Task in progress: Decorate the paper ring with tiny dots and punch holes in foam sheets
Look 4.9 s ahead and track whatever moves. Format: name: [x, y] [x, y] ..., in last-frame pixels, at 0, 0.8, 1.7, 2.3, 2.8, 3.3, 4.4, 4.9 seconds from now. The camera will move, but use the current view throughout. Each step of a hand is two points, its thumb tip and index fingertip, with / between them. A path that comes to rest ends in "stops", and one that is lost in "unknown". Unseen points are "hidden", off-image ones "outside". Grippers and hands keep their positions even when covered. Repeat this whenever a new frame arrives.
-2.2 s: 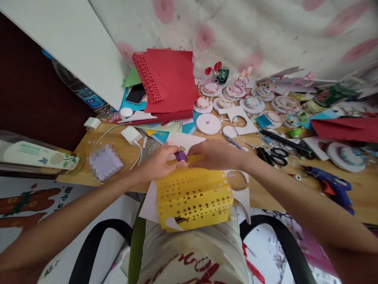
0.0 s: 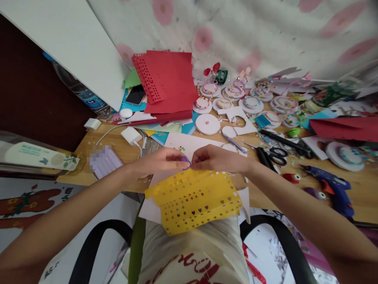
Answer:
yellow perforated sheet: [195, 200] [195, 200] [191, 197] [188, 194] [187, 200] [184, 202] [191, 202] [189, 203]
small purple hole punch: [184, 162] [187, 166] [186, 157] [175, 144] [188, 160] [188, 165] [194, 167] [192, 165]
left hand: [191, 165]/[191, 167] [195, 171]/[194, 172] [188, 163]/[191, 159] [173, 137]/[180, 146] [192, 159]/[195, 161] [192, 162]/[193, 166] [199, 161]/[197, 169] [203, 169]/[196, 173]
right hand: [193, 169]/[195, 172] [195, 167]/[199, 158] [189, 169]/[185, 157] [201, 167]/[203, 172] [192, 171]/[196, 177] [193, 168]/[197, 172] [200, 157]/[200, 158] [200, 157]/[199, 158]

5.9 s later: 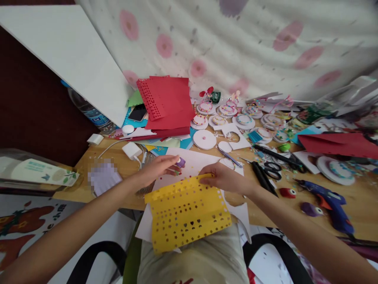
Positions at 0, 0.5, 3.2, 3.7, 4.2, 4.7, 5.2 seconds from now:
yellow perforated sheet: [189, 212] [197, 222] [166, 98] stops
small purple hole punch: [180, 163] [178, 164] [163, 121] stops
white foam sheet with round cutouts: [193, 166] [193, 166] [202, 197] [201, 192] stops
left hand: [181, 157]/[185, 166] [183, 171]/[184, 163] [157, 241]/[162, 245] [157, 237]/[162, 241] [170, 194]/[167, 187] [235, 155]/[233, 155] [226, 162]/[229, 160]
right hand: [200, 181]/[200, 185] [215, 198]/[213, 201] [171, 150]/[170, 142] [215, 64]/[206, 40] outside [295, 188]/[293, 183] [264, 160]/[260, 159]

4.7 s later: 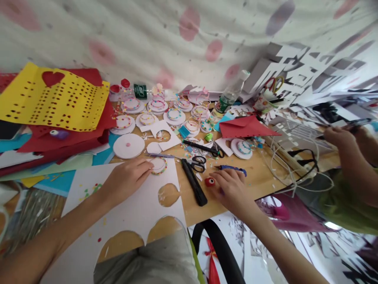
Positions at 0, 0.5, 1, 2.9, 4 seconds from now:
paper ring with colorful dots: [158, 165] [147, 179] [146, 185] [139, 188] [139, 188]
purple-gray tweezers: [162, 155] [162, 155] [159, 152] [164, 190] [124, 223]
left hand: [151, 170]/[155, 166] [137, 183]/[144, 178] [130, 195]/[139, 188] outside [69, 238]/[80, 228]
right hand: [212, 183]/[210, 179] [183, 165]/[181, 163] [161, 155]/[161, 155] [154, 202]/[152, 201] [110, 230]/[108, 226]

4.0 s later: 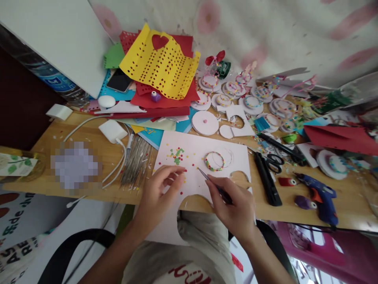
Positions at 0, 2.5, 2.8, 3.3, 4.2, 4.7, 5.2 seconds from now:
purple-gray tweezers: [213, 184] [320, 221] [235, 206] [228, 227] [227, 243] [247, 262] [248, 260]
blue hot glue gun: [320, 192] [320, 192] [320, 192] [320, 192] outside [325, 210] [316, 207]
tiny yellow dot: hidden hidden [224, 194] [214, 185] [219, 191] [242, 209] [244, 208]
left hand: [183, 177]/[186, 173] [202, 181]/[211, 171] [241, 201]/[248, 214] [226, 194]/[225, 225] [228, 208]/[221, 241] [247, 228]/[239, 271] [251, 226]/[241, 269]
right hand: [209, 184]/[208, 181] [293, 224]/[295, 227] [236, 214]/[231, 210] unknown

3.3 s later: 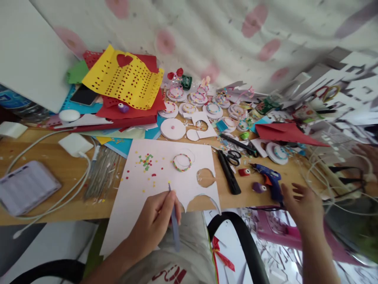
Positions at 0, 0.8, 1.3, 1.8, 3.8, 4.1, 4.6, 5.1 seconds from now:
purple-gray tweezers: [174, 218] [173, 233] [181, 243] [182, 242] [188, 212] [201, 211] [200, 201] [210, 180]
blue hot glue gun: [270, 177] [300, 175] [249, 190] [243, 188] [280, 176] stops
tiny yellow dot: [169, 184] [175, 189] [188, 200] [190, 199] [184, 179] [192, 178] [193, 183] [198, 169]
left hand: [177, 190]/[179, 219] [180, 203]/[175, 235] [190, 215]/[183, 255] [192, 213]/[184, 252] [190, 187]/[193, 212] [196, 187]/[203, 214] [200, 193]/[213, 220] [179, 177]/[183, 179]

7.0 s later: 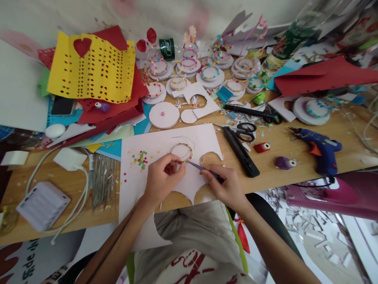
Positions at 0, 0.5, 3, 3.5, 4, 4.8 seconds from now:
paper ring with colorful dots: [181, 152] [181, 153] [159, 164] stops
purple-gray tweezers: [204, 170] [206, 169] hidden [195, 192] [168, 176] [153, 203]
left hand: [184, 164]/[182, 164] [182, 163]/[180, 166] [187, 219]/[189, 195] [191, 229]/[190, 226] [146, 216]/[148, 235] [133, 194]/[140, 196]

